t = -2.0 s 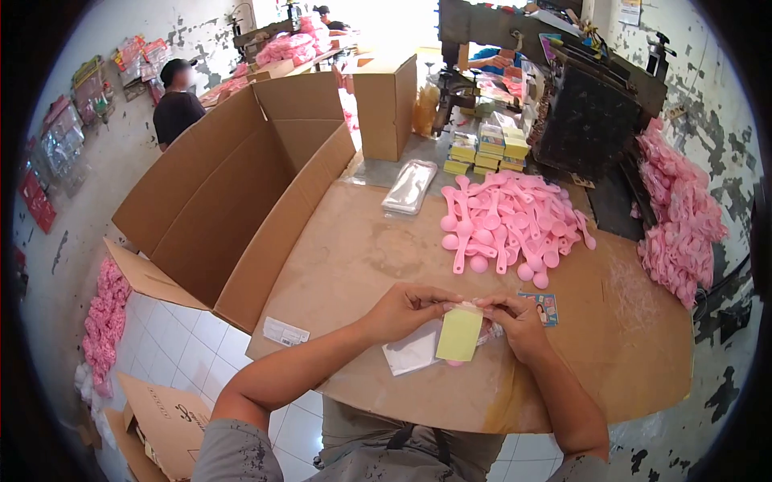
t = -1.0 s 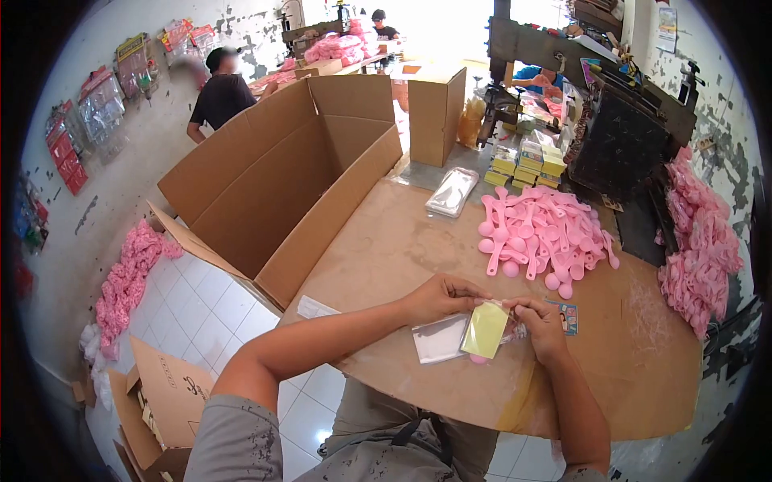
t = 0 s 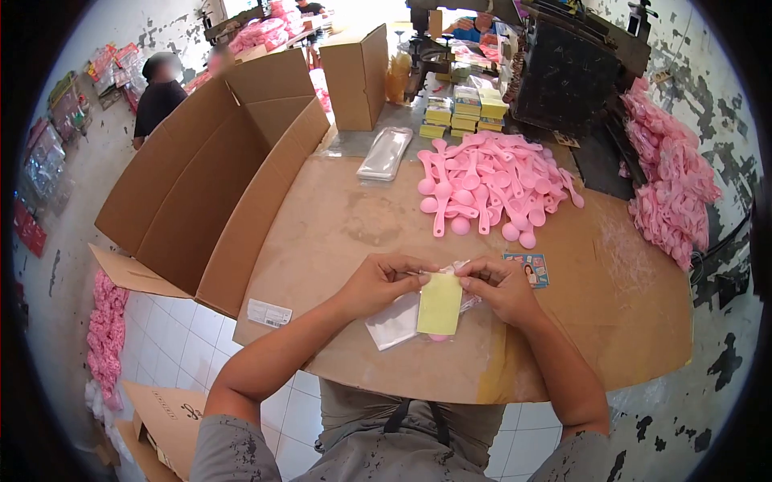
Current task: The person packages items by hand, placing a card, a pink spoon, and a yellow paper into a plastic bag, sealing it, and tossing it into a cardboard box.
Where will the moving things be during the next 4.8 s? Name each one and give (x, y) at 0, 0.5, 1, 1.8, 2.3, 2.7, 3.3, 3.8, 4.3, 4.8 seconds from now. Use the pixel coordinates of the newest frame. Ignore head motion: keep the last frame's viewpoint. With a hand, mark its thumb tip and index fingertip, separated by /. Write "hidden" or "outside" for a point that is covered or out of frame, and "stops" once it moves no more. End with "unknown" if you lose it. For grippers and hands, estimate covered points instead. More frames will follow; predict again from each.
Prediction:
clear packet with yellow-backed card and pink spoon: (440, 304) (437, 293) (444, 283) (206, 165) hidden hidden hidden hidden hidden hidden
blue picture card with yellow back: (526, 270) (526, 270) (526, 270) (526, 270) (523, 272) (522, 269) (525, 255) (522, 249) (519, 247) (482, 264)
left hand: (424, 282)/(434, 271) (421, 272)/(431, 259) (427, 289)/(436, 263) (397, 247)/(393, 222) (435, 287)/(437, 267) (431, 277)/(431, 267) (423, 278)/(423, 268) (423, 278)/(434, 257) (430, 278)/(434, 261) (427, 280)/(426, 271)
right hand: (462, 283)/(457, 274) (456, 296)/(448, 272) (462, 289)/(458, 272) (497, 261)/(496, 243) (527, 271)/(525, 254) (528, 262)/(530, 249) (536, 263)/(529, 245) (533, 259)/(532, 239) (532, 260)/(530, 245) (503, 284)/(495, 266)

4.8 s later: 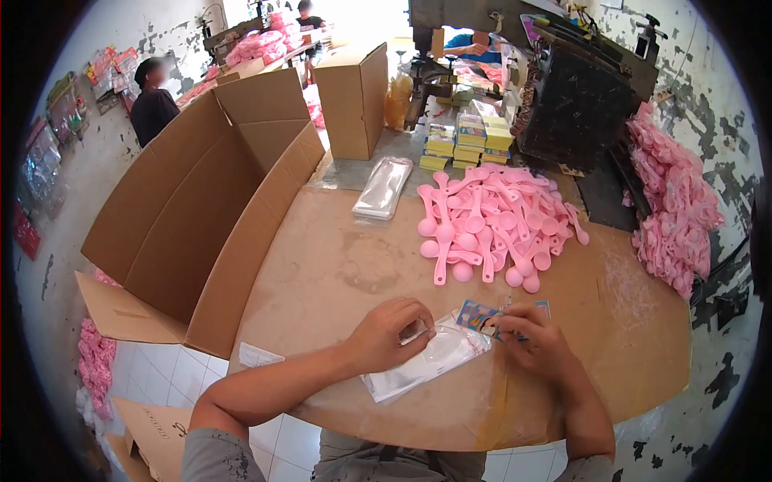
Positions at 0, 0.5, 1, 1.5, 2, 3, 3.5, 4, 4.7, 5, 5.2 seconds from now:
clear plastic bag: (428, 357) (426, 357) (420, 359) (422, 358) (421, 367) (426, 363) (424, 366) (421, 362) (418, 364) (416, 369) (411, 372)
blue picture card with yellow back: (486, 319) (492, 319) (469, 337) (463, 342) (417, 375) (416, 373) (415, 375) (413, 374) (414, 378) (409, 380) (401, 385)
pink plastic spoon: hidden hidden hidden hidden hidden (477, 311) (481, 314) (445, 331) (415, 363) (413, 368) (412, 369)
left hand: (427, 335)/(426, 327) (429, 329)/(430, 314) (433, 337)/(437, 313) (437, 345)/(442, 317) (436, 351)/(447, 325) (437, 343)/(446, 323) (436, 340)/(444, 327) (434, 337)/(443, 323) (435, 339)/(444, 323) (435, 347)/(450, 329) (435, 348)/(451, 330)
right hand: (506, 338)/(499, 321) (507, 333)/(511, 305) (495, 339)/(495, 314) (491, 335)/(494, 315) (468, 365)/(463, 344) (477, 325)/(492, 267) (483, 315)/(507, 274) (468, 320)/(474, 299) (460, 343)/(453, 331) (457, 346)/(452, 338) (458, 346)/(453, 339)

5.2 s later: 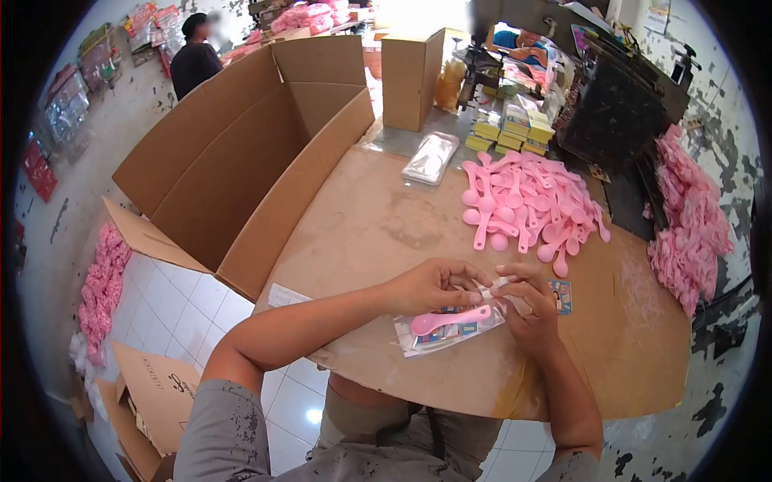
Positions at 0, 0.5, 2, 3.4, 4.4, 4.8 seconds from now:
clear plastic bag: (449, 324) (451, 327) (511, 310) (510, 275) stops
blue picture card with yellow back: (448, 327) (448, 331) (512, 311) (510, 277) stops
pink plastic spoon: (451, 319) (451, 321) (494, 324) (501, 293) (503, 289) (497, 293)
left hand: (477, 299)/(492, 286) (480, 310)/(497, 294) (524, 283)/(535, 255) (517, 237)/(514, 239) (499, 244)/(509, 239) (499, 246)/(506, 240)
right hand: (496, 302)/(495, 292) (494, 307)/(497, 298) (545, 255)/(550, 244) (585, 254)/(588, 230) (535, 255)/(528, 249) (528, 261)/(522, 252)

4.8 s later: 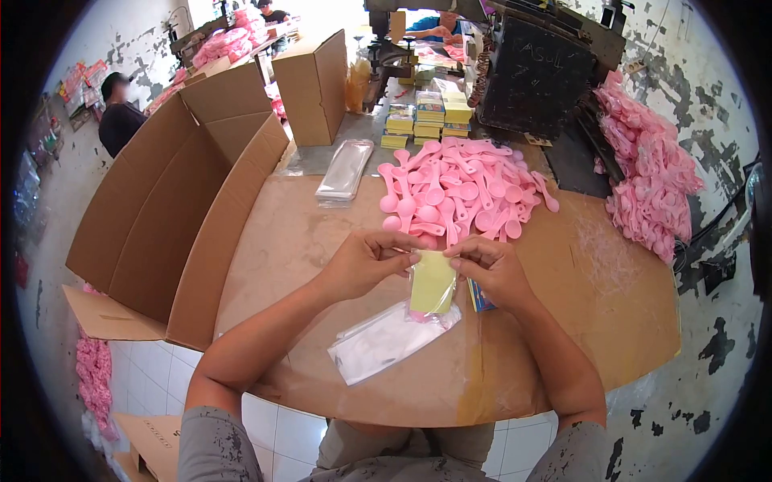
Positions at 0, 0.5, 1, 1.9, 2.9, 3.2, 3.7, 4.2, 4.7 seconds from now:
clear plastic bag: (433, 284) (429, 271) (281, 117) hidden hidden hidden hidden hidden hidden
blue picture card with yellow back: (433, 283) (429, 270) (271, 118) hidden hidden hidden hidden hidden hidden
pink plastic spoon: (425, 305) (422, 292) (293, 116) hidden hidden hidden hidden hidden hidden
clear plastic bag: (393, 340) (393, 340) (393, 340) (399, 330) (401, 331) (400, 330) (399, 335) (402, 335) (414, 311)
blue picture card with yellow back: (485, 294) (485, 294) (485, 294) (490, 276) (476, 274) (479, 273) (459, 314) (452, 312) (437, 298)
left hand: (414, 257)/(424, 246) (410, 249)/(417, 231) (272, 145)/(299, 133) (421, 291)/(420, 283) (428, 286)/(432, 266) (427, 287)/(432, 259) (434, 302)/(443, 261) (437, 303)/(448, 264) (436, 299)/(443, 276)
right hand: (453, 264)/(446, 255) (450, 275)/(444, 242) (468, 248)/(463, 227) (492, 273)/(492, 265) (482, 274)/(475, 253) (486, 273)/(477, 250) (468, 307)/(450, 290) (459, 306)/(455, 276) (461, 293)/(459, 283)

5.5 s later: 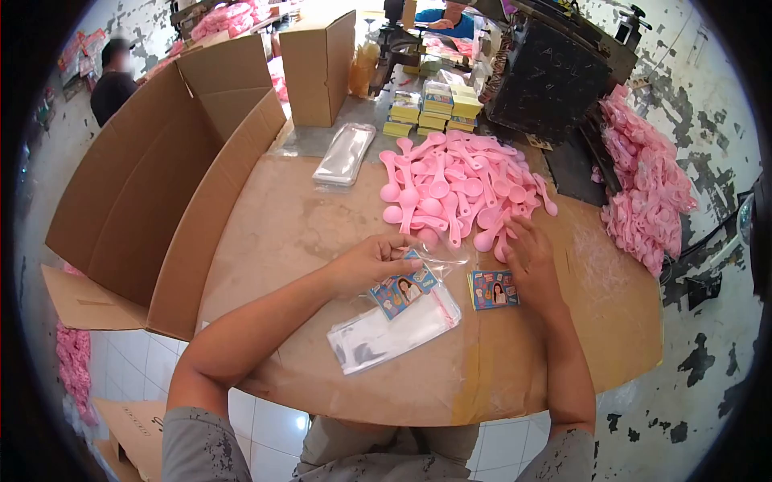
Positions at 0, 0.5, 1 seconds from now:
right hand: (505, 250)/(507, 231) (506, 181)/(511, 171) (514, 186)/(515, 171)

